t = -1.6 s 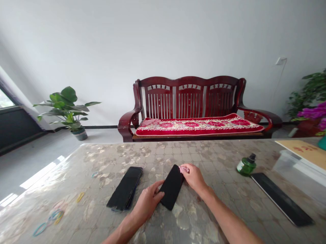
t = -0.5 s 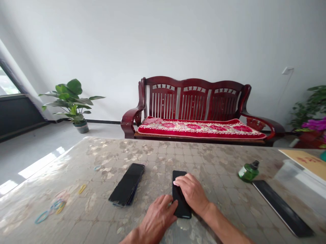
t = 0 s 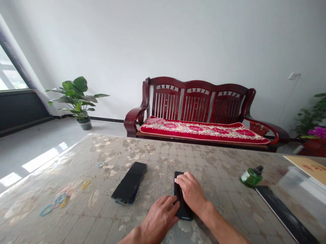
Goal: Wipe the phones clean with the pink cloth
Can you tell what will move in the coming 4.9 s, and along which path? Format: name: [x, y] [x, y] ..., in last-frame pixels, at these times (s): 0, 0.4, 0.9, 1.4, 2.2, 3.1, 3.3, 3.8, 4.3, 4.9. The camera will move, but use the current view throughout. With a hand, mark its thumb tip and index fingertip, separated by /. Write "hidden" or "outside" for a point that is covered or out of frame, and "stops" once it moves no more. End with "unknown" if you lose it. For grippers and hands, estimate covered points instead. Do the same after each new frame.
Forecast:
dark blue smartphone: [182, 197] [183, 197] [182, 193] [182, 192] stops
small pink cloth: [176, 180] [175, 174] [175, 173] [175, 173] [180, 178] [184, 170] [184, 174] [183, 174] [178, 175] [177, 174]
left hand: [178, 217]/[181, 210] [178, 217]/[180, 212] [177, 212]/[181, 204] [178, 211]/[180, 202] [178, 212]/[181, 201] [176, 213]/[181, 201] [176, 212]/[181, 201] stops
right hand: [180, 183]/[175, 185] [178, 177]/[173, 178] [179, 176]/[173, 177] [179, 174]/[173, 176] [183, 179]/[177, 180] [186, 171]/[181, 174] [187, 175]/[181, 176] [186, 175]/[180, 176] [181, 175]/[176, 177] [179, 176]/[175, 177]

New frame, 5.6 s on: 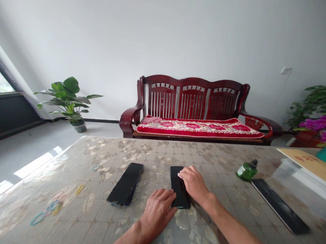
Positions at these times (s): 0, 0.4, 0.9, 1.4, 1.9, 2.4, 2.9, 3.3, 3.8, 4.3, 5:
dark blue smartphone: [179, 187] [179, 187] [179, 188] [179, 187] [179, 187] [178, 187] [178, 190] [176, 183] [173, 185] [171, 185] [170, 185]
small pink cloth: [180, 175] [179, 174] [174, 178] [177, 182] [180, 186] [180, 187] [181, 185] [187, 180] [183, 180] [177, 176] [179, 179]
left hand: [175, 208]/[177, 197] [174, 208]/[178, 197] [174, 209]/[177, 198] [174, 209]/[177, 199] [174, 209]/[177, 198] [167, 184]/[182, 181] [168, 184]/[182, 173] [169, 193]/[167, 179] [163, 198]/[166, 180] stops
right hand: [182, 175]/[178, 177] [182, 175]/[178, 178] [176, 177]/[172, 180] [180, 182]/[176, 184] [184, 187]/[178, 189] [183, 188]/[180, 191] [184, 185]/[180, 188] [190, 181]/[185, 182] [185, 181]/[181, 184] [179, 176]/[176, 180] [181, 179]/[177, 183]

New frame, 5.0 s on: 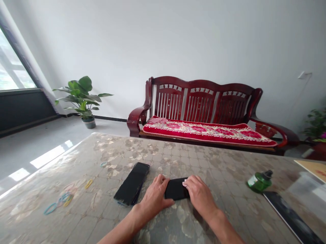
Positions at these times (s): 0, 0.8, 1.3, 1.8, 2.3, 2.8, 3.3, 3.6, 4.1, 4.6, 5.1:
small pink cloth: [185, 183] [190, 185] [192, 187] [194, 191] [195, 186] [193, 188] [192, 191] [191, 188] [192, 181] [197, 182] [198, 185]
right hand: [187, 184]/[184, 188] [194, 186]/[189, 188] [193, 188]/[190, 192] [198, 188]/[195, 187] [200, 186]/[192, 184] [197, 194]/[187, 191] [198, 198]/[188, 192] [196, 195]/[186, 188] [197, 186]/[187, 181] [201, 187]/[193, 183] [202, 191]/[194, 187]

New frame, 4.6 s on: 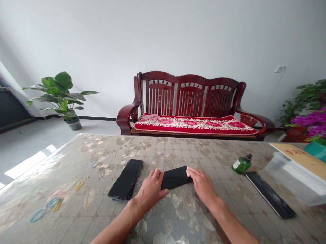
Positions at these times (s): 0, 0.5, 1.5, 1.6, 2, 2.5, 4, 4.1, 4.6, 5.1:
dark blue smartphone: [173, 178] [174, 177] [170, 171] [172, 170] [169, 170] [168, 170] [175, 182] [174, 182] [179, 184] [180, 183]
small pink cloth: [188, 171] [189, 174] [181, 163] [184, 162] [176, 164] [169, 165] [183, 159] [182, 158] [176, 158] [175, 158]
left hand: [165, 190]/[165, 176] [165, 186]/[165, 174] [164, 172]/[162, 176] [163, 172]/[161, 176] [163, 172]/[161, 176] [163, 171]/[161, 176] [165, 182]/[169, 177] [167, 189]/[170, 176] [172, 204]/[177, 186] [175, 204]/[178, 186]
right hand: [193, 175]/[185, 173] [193, 179]/[186, 176] [184, 168]/[178, 164] [188, 165]/[181, 162] [178, 169]/[172, 164] [172, 171]/[166, 165] [185, 159]/[182, 155] [185, 158]/[181, 155] [178, 159]/[174, 155] [177, 158]/[173, 154]

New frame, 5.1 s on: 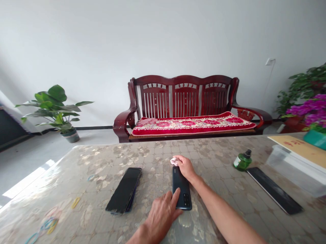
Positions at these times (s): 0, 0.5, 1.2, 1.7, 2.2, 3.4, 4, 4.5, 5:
small pink cloth: [174, 161] [175, 166] [174, 169] [175, 169] [178, 168] [183, 170] [180, 176] [179, 169] [181, 169]
left hand: [178, 210]/[180, 191] [178, 211]/[180, 193] [181, 211]/[182, 196] [181, 212]/[181, 197] [180, 211]/[181, 196] stops
right hand: [176, 161]/[172, 158] [178, 168]/[172, 166] [178, 174]/[171, 172] [179, 173]/[171, 171] [183, 172]/[171, 168] [188, 173]/[178, 171] [184, 180]/[176, 178] [182, 173]/[173, 170] [184, 171]/[176, 170]

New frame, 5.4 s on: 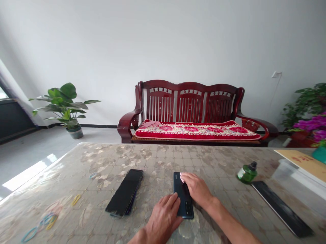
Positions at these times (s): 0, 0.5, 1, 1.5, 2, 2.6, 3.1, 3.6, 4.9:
small pink cloth: [182, 177] [181, 175] [180, 175] [176, 175] [175, 176] [175, 173] [180, 174] [181, 177] [177, 180]
right hand: [187, 181]/[178, 179] [185, 179]/[177, 177] [183, 178]/[174, 176] [181, 179]/[172, 176] [179, 180]/[170, 178] [179, 177]/[169, 174] [179, 180]/[175, 175] [185, 180]/[175, 177] [182, 185]/[172, 183]

